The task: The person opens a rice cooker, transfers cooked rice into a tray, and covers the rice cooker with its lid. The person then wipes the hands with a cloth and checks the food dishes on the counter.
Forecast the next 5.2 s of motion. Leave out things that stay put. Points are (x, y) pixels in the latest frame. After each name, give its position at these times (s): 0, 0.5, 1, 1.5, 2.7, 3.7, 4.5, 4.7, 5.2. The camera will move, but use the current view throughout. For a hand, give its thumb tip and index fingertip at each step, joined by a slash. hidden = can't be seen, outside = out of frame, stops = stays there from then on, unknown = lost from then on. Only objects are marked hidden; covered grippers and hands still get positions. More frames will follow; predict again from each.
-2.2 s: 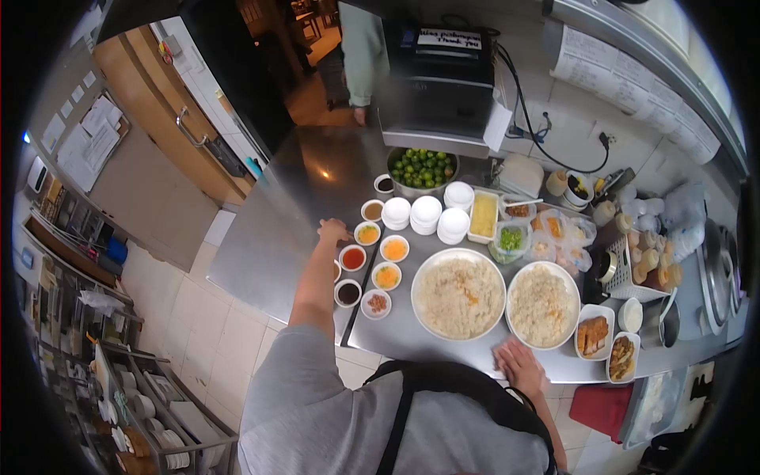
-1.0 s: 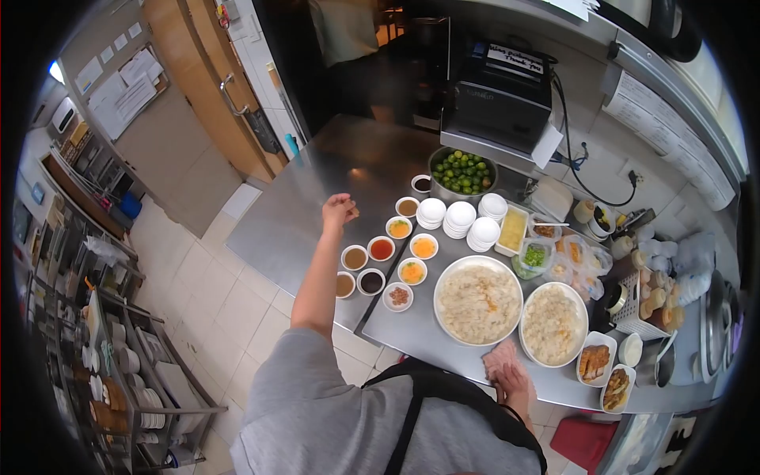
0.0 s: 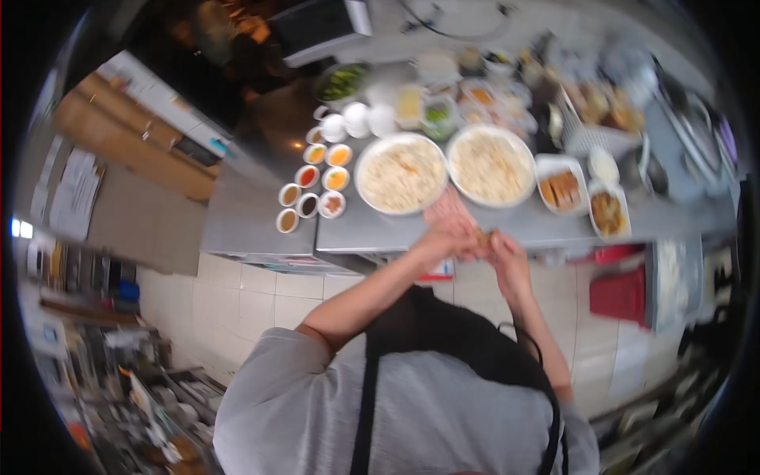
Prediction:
small brown stick: (477, 239) (499, 273) (443, 290) (468, 252) (462, 278) hidden hidden hidden hidden
small brown stick: (487, 237) (516, 271) (521, 285) (529, 272) (526, 248) (513, 259) (518, 262) (517, 261) hidden
left hand: (476, 239)/(472, 233) (497, 273)/(492, 267) (451, 280)/(452, 273) (478, 257)/(479, 248) (461, 283)/(461, 269) (369, 308)/(368, 298) (376, 315)/(372, 306) (376, 317)/(371, 308) (420, 286)/(422, 276)
right hand: (493, 236)/(485, 235) (527, 274)/(516, 272) (518, 288)/(515, 284) (526, 276)/(533, 269) (532, 252)/(533, 249) (516, 267)/(528, 250) (518, 273)/(525, 256) (517, 268)/(518, 267) (522, 262)/(526, 259)

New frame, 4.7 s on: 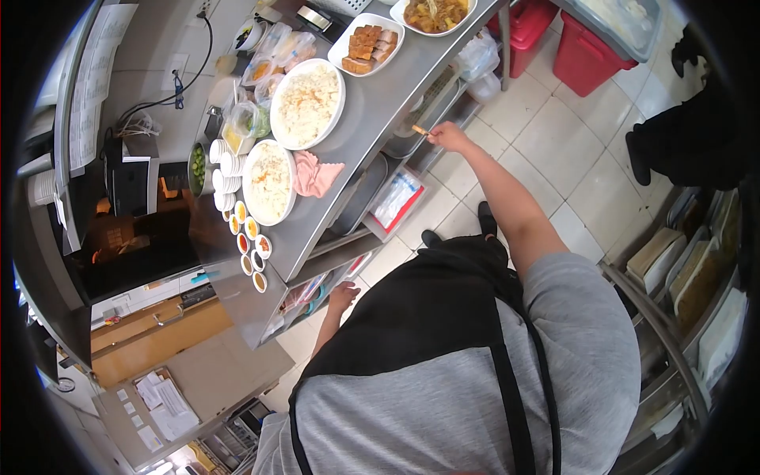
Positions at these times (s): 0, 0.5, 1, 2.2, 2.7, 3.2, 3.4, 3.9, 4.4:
pink cloth: (315, 175) (315, 175) (349, 184) (513, 40) (415, 93) (371, 106) (408, 61) outside (422, 7)
white square dish of curry: (436, 12) (436, 12) (436, 12) (436, 12) (436, 12) (436, 12) (435, 13) (435, 31) (440, 28)
left hand: (360, 286)/(354, 282) (348, 240)/(344, 231) (375, 203)/(374, 199) (365, 203)/(367, 201) (352, 145)/(354, 145) (435, 31)/(440, 37) (439, 26)/(430, 20) (428, 47)/(422, 42) (433, 46)/(428, 41)
right hand: (426, 136)/(429, 133) (428, 126)/(431, 120) (372, 163)/(358, 167) (522, 24)/(522, 19) (411, 110)/(405, 98) (420, 112)/(400, 108) (462, 59)/(447, 60) outside outside

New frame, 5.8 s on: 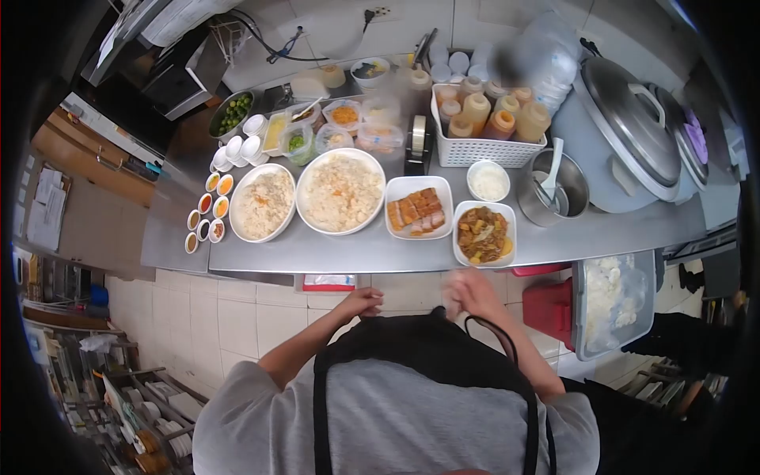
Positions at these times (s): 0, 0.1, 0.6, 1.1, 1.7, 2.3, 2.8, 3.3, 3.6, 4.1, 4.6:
pink cloth: (457, 291) (376, 276) (296, 241) stops
squeeze bottle of brown sauce: (418, 91) (418, 91) (413, 83) (407, 73) (514, 164) (522, 293) (470, 210) (404, 70) (420, 89) (414, 94) (414, 94)
left hand: (381, 297)/(382, 294) (345, 300)/(343, 297) (283, 306)/(280, 304) (290, 291)/(287, 290) (294, 290)/(292, 288) (296, 286)/(294, 284) (291, 288)/(289, 287) (284, 317)/(280, 320) (280, 327)/(282, 335) (288, 308)/(288, 311) (353, 300)/(355, 300)
right hand: (456, 286)/(452, 283) (363, 276)/(364, 274) (376, 89)/(396, 76) (397, 85)/(414, 65) (487, 152)/(532, 122) (500, 290)/(515, 264) (442, 206)/(475, 170) (386, 66)/(413, 47) (404, 83)/(427, 71) (466, 96)/(474, 82) (587, 265)/(591, 252)

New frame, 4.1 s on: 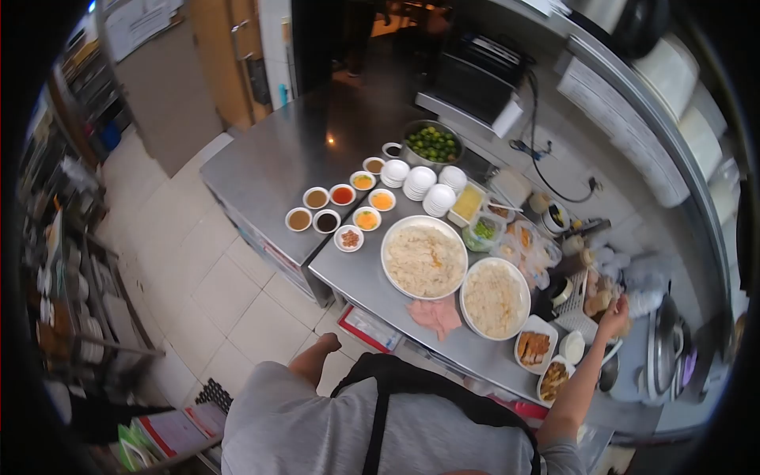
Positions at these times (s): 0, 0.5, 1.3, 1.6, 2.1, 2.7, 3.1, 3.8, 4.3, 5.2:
steel rice cooker lid: (664, 346) (664, 346) (664, 346) (664, 346) (664, 346) (669, 334) (683, 348) (676, 355) (678, 364) (678, 364)
clear plastic bag: hidden hidden (592, 458) (592, 458) (599, 457) (592, 457) (607, 456) (617, 469) (629, 467) outside
clear plastic sheet: hidden hidden hidden hidden hidden hidden hidden (614, 441) (600, 437) (576, 429)
left hand: (338, 343)/(333, 344) (439, 384)/(437, 384) (611, 399)/(609, 395) (626, 400)/(625, 399) (675, 372)/(679, 367) (691, 325)/(694, 321) (705, 336)/(705, 333) (697, 355)/(701, 350) (624, 465)/(624, 468) (573, 428)/(571, 427)
right hand: (615, 298)/(623, 293) (606, 423)/(612, 416) outside outside (588, 460)/(589, 458) (602, 457)/(595, 451) (611, 465)/(608, 455) outside/(618, 469) (637, 469)/(628, 470) (596, 471)/(598, 471)

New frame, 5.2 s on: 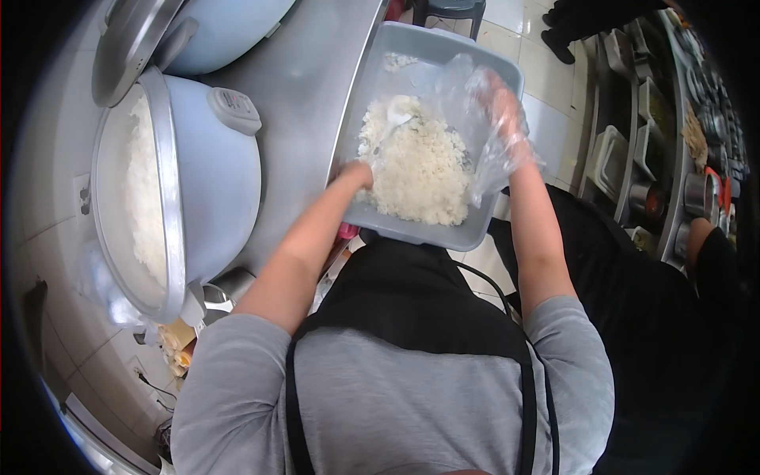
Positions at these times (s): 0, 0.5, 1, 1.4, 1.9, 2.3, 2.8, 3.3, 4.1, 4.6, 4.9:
white rice spoon: (399, 115) (396, 128) (448, 191) (441, 148) (432, 98) (452, 197) (475, 119) outside hidden hidden hidden
clear plastic bag: (487, 119) (412, 154) (498, 209) (459, 239) (464, 124) (482, 218) (521, 160) (287, 72) (146, 149) (82, 153) (111, 161)
clear plastic sheet: (366, 160) (373, 113) (376, 152) (365, 174) (365, 174) (385, 133) (374, 74) hidden hidden hidden hidden
left hand: (363, 175)/(362, 173) (375, 71)/(375, 75) (358, 197)/(358, 194) (351, 219)/(349, 215) (351, 221)/(349, 214) (379, 159)/(372, 149) (391, 126)/(386, 108) (178, 348)/(151, 340) (162, 313)/(139, 309) stops
right hand: (481, 91)/(485, 78) (402, 133)/(410, 135) (455, 186)/(455, 188) (431, 220)/(433, 221) (444, 105)/(448, 109) (464, 193)/(467, 191) (493, 130)/(498, 123) (219, 41)/(186, 20) (152, 188)/(147, 183) (96, 190)/(89, 192) (123, 204)/(121, 191)

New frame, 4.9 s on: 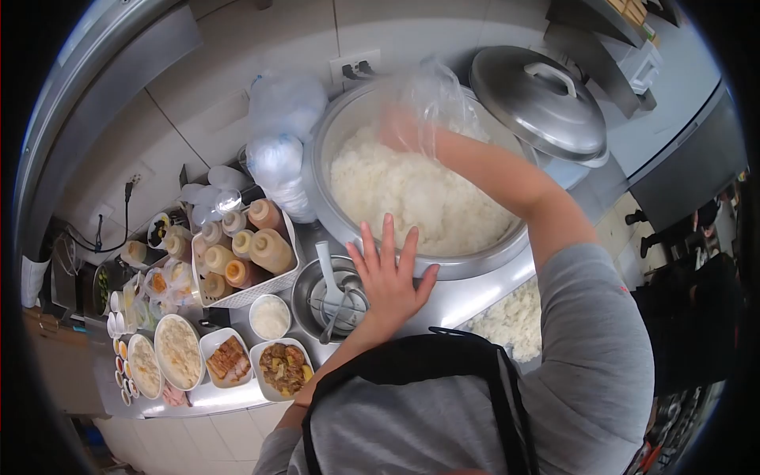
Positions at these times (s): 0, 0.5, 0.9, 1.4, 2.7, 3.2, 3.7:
white rice spoon: hidden (400, 172) (398, 156) (394, 134) hidden hidden hidden
clear plastic bag: (425, 109) (458, 114) (377, 116) (428, 149) (536, 145) (558, 216) (534, 229)
left hand: (432, 263)/(413, 227) (427, 262)/(410, 231) (415, 262)/(404, 247) (408, 266)/(396, 258) (413, 266)/(410, 256) (413, 266)/(409, 250) (414, 267)/(408, 250)
right hand: (378, 130)/(391, 124) (406, 127)/(405, 128) (359, 118)/(353, 114) (387, 175)/(385, 176) (488, 151)/(481, 143) (517, 198)/(517, 189) (487, 219)/(483, 209)

